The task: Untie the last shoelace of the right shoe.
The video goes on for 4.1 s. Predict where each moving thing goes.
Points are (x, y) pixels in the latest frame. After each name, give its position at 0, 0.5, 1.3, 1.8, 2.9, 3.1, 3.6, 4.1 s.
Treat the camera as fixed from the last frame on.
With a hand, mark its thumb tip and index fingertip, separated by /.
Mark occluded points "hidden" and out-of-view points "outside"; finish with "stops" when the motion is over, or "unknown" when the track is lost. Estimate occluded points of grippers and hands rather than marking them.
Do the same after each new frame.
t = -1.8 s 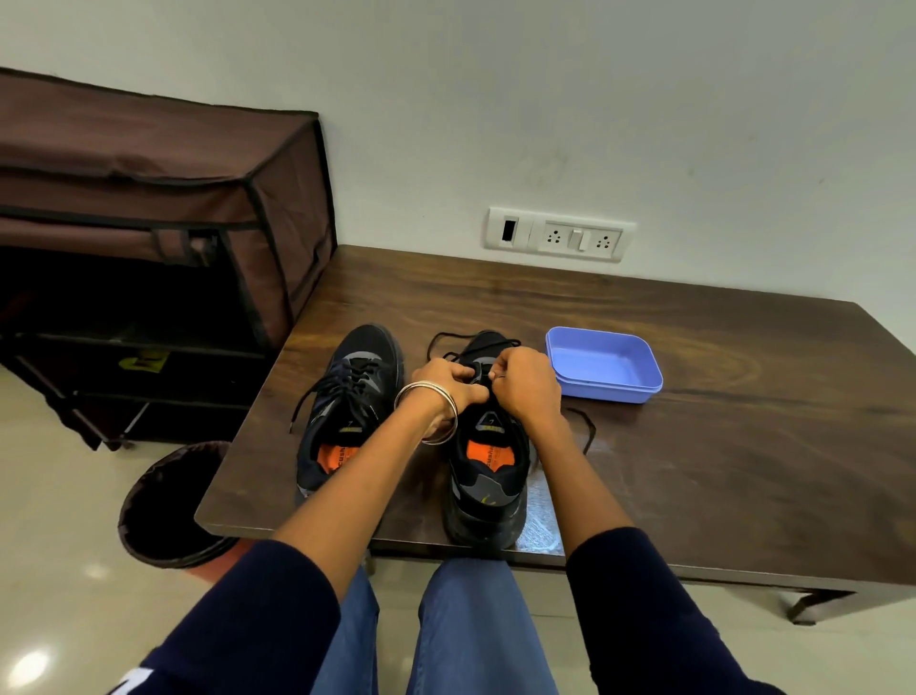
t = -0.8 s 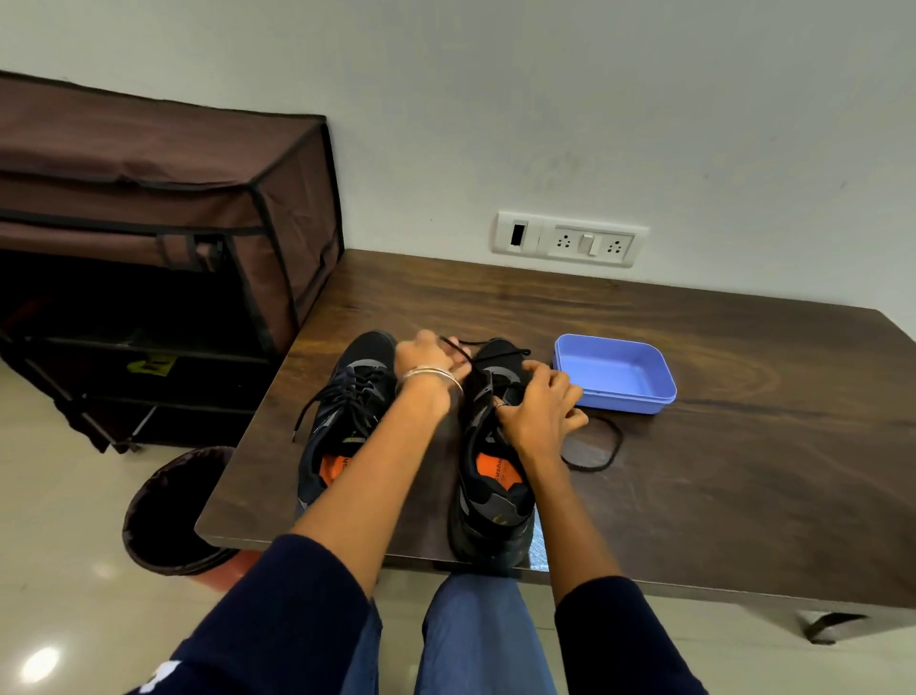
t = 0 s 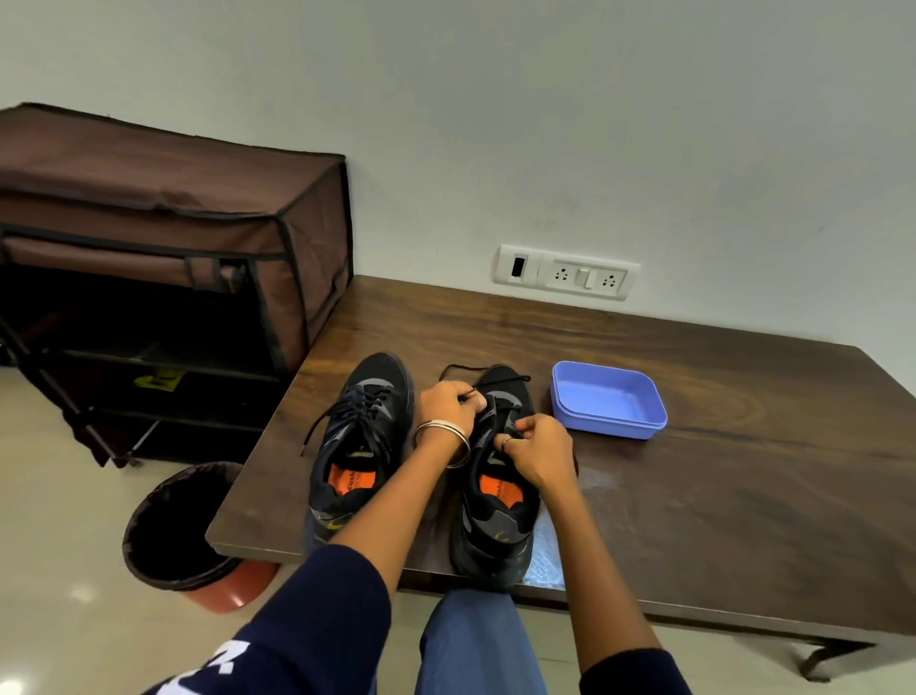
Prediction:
black shoelace: (481, 393) (486, 388) (478, 369) (474, 392) (454, 389) (443, 394) (500, 400) (503, 415)
left hand: (475, 397)/(478, 405) (486, 350)/(484, 377) (445, 315)/(457, 322) (467, 365)/(444, 389) (521, 267)/(533, 249) (499, 296)/(505, 282) (522, 368)/(525, 359) (500, 403)/(499, 407)
right hand: (491, 438)/(513, 429) (487, 444)/(520, 431) (491, 446)/(521, 431) (492, 444)/(522, 430) (517, 318)/(518, 308) (546, 317)/(540, 314) (528, 367)/(525, 370) (495, 421)/(506, 425)

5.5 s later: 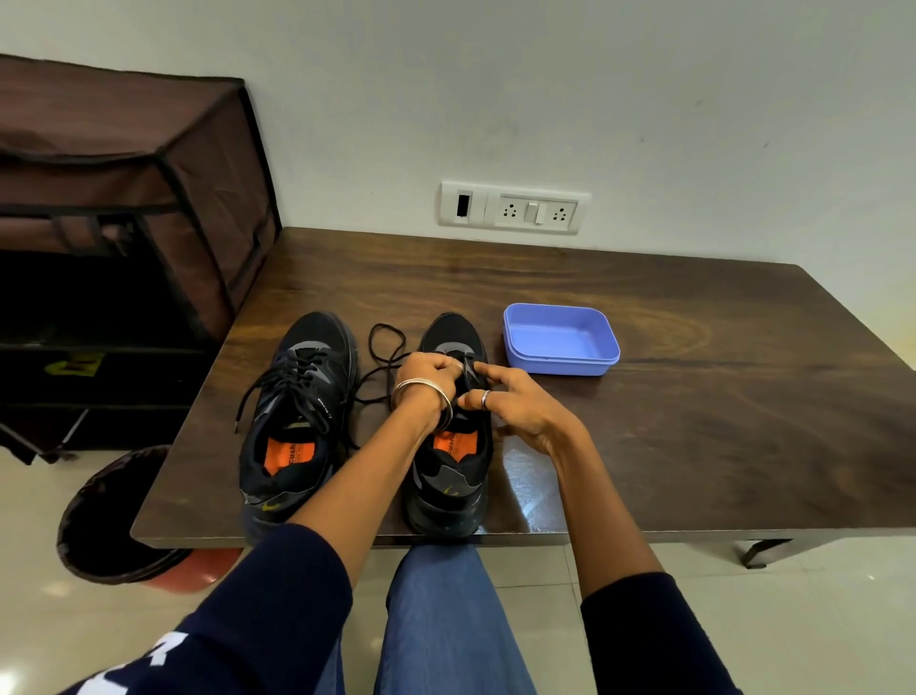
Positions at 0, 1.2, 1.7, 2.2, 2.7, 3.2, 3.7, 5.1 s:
black shoelace: (458, 370) (479, 361) (500, 338) (473, 360) (483, 352) (465, 352) (438, 372) (439, 367)
left hand: (456, 365)/(464, 371) (467, 383)/(430, 349) (467, 383)/(426, 343) (471, 384)/(394, 321) (464, 383)/(411, 336) (457, 386)/(433, 377) (418, 373)/(426, 387) (424, 357)/(424, 387)
right hand: (468, 405)/(465, 370) (541, 276)/(532, 279) (576, 294)/(570, 293) (484, 354)/(500, 375) (518, 309)/(568, 295) (478, 333)/(473, 329) (440, 374)/(442, 374) (449, 375)/(439, 373)

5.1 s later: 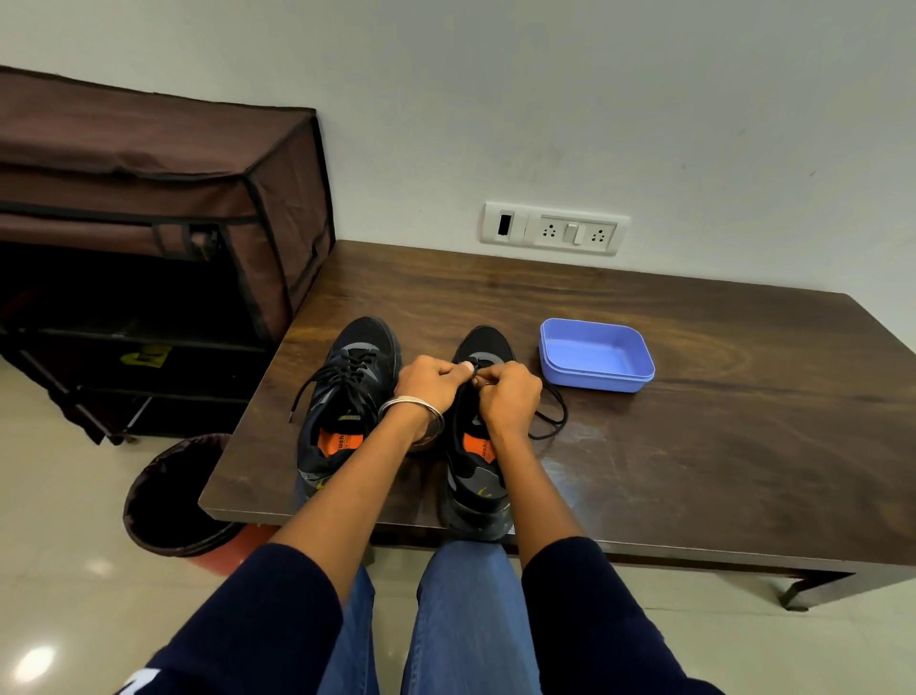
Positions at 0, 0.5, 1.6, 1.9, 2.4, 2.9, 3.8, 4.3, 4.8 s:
black shoelace: (478, 373) (474, 370) (476, 370) (463, 346) (459, 380) (461, 379) (503, 304) (544, 328) (487, 357)
left hand: (465, 363)/(463, 390) (457, 355)/(448, 373) (461, 331)/(472, 334) (445, 257)/(453, 267) (452, 374)/(434, 398) (448, 378)/(445, 375) (453, 264)/(462, 256) (498, 379)/(474, 374) (505, 317)/(522, 286)
right hand: (487, 381)/(477, 379) (482, 387)/(518, 330) (474, 405)/(562, 365) (471, 403)/(560, 368) (473, 404)/(550, 369) (471, 406)/(530, 368) (579, 341)/(565, 349) (611, 324)/(609, 307) (526, 306)/(527, 305)

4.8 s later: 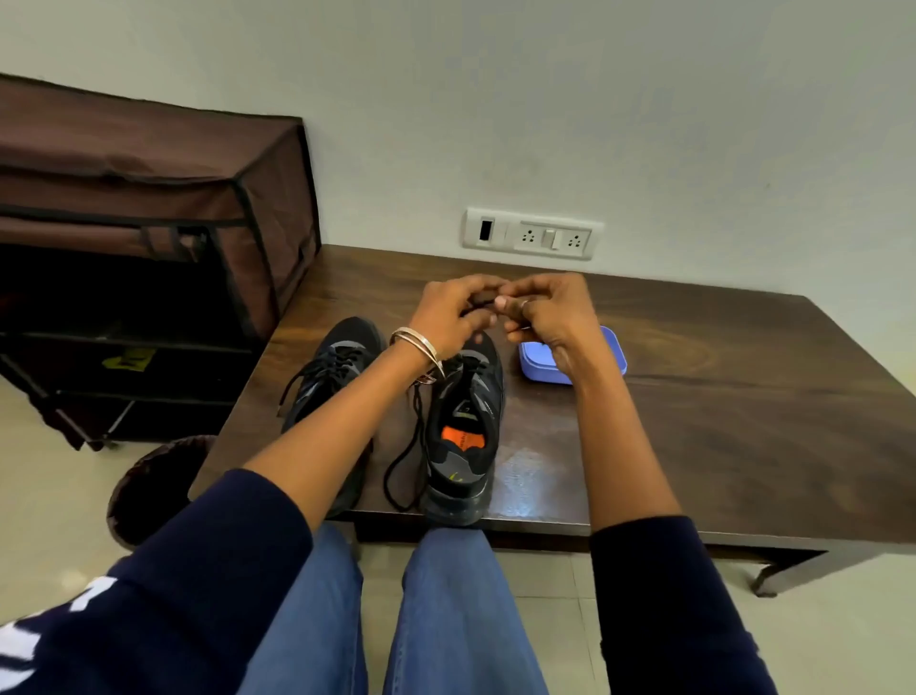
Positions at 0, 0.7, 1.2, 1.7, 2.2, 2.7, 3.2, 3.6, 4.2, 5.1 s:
black shoelace: (467, 351) (453, 369) (476, 377) (478, 377) (477, 374) (513, 364) (492, 376) (510, 382) (515, 350) (473, 375)
left hand: (483, 313)/(499, 284) (458, 342)/(458, 347) (461, 377)/(467, 390) (465, 382)/(474, 394) (470, 378)/(474, 378) (473, 384)/(456, 354) (474, 388)/(444, 337) (474, 389)/(445, 342) (476, 389)/(441, 341) (464, 392)/(461, 377)
right hand: (503, 303)/(503, 302) (459, 385)/(483, 376) (479, 390)/(483, 392) (485, 389)/(476, 389) (490, 369)/(485, 376) (618, 304)/(612, 297) (505, 366)/(509, 379) (540, 329)/(540, 340) (555, 317)/(548, 335) (482, 378)/(478, 377)

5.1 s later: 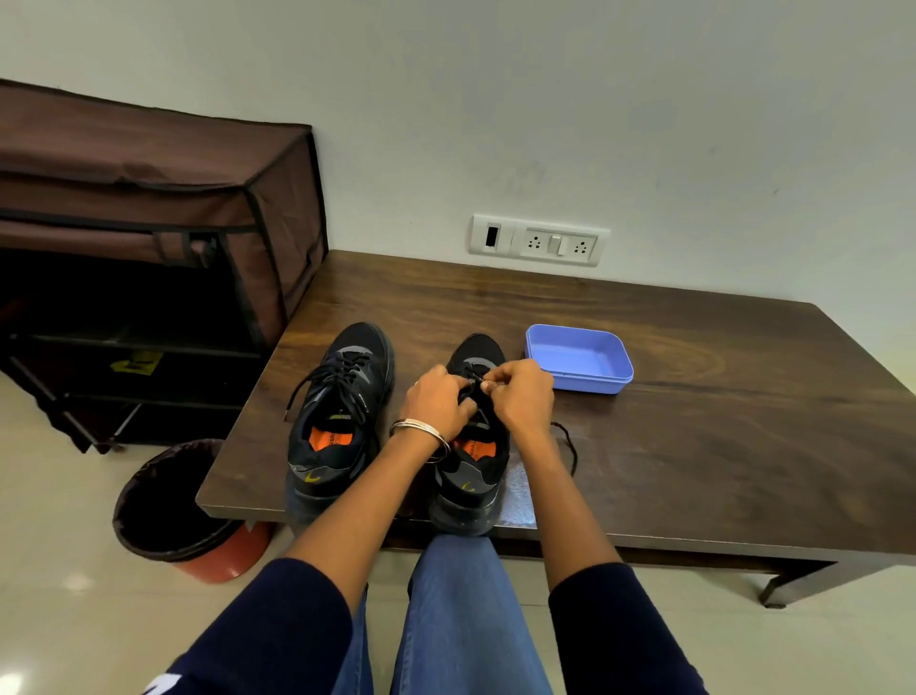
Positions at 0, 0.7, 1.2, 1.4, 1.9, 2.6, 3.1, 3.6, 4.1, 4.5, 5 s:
black shoelace: (481, 381) (463, 383) (472, 384) (470, 383) (469, 384) (469, 387) (471, 385) (468, 385) (462, 382) (441, 384) (443, 352)
left hand: (472, 398)/(468, 383) (448, 386)/(461, 377) (466, 391)/(466, 378) (460, 386)/(464, 376) (452, 385)/(461, 375) (463, 399)/(462, 375) (464, 401)/(463, 373) (467, 400)/(462, 380) (444, 365)/(447, 375) (431, 313)/(436, 318) (401, 279)/(406, 281)
right hand: (489, 384)/(485, 383) (477, 388)/(479, 394) (486, 391)/(477, 396) (482, 389)/(474, 395) (479, 386)/(472, 390) (480, 398)/(470, 402) (479, 390)/(472, 391) (478, 392)/(471, 393) (468, 412)/(499, 372) (467, 413)/(531, 369) (465, 412)/(536, 370)

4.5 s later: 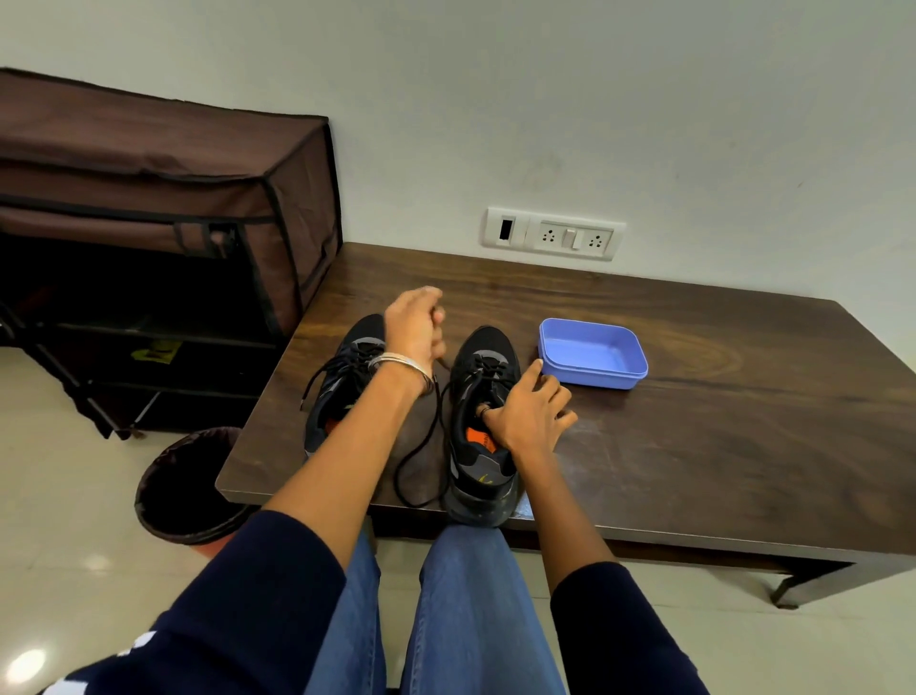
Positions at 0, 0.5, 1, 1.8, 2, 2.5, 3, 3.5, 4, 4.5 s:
black shoelace: (455, 375) (458, 344) (473, 369) (454, 389) (453, 387) (466, 357) (493, 312) (507, 326) (497, 345) (493, 374)
left hand: (446, 304)/(452, 309) (417, 270)/(423, 272) (454, 376)/(455, 362) (452, 380)/(435, 411) (443, 383)/(435, 394) (475, 314)/(464, 333) (467, 237)/(471, 244) (463, 327)/(458, 325) (498, 324)/(502, 320) (482, 379)/(484, 392)
right hand: (480, 405)/(545, 362) (478, 404)/(550, 363) (479, 405)/(554, 366) (484, 405)/(540, 372) (486, 407)/(530, 375) (484, 411)/(524, 378) (517, 318)/(503, 324) (568, 336)/(562, 335) (519, 323)/(520, 327) (503, 399)/(506, 388)

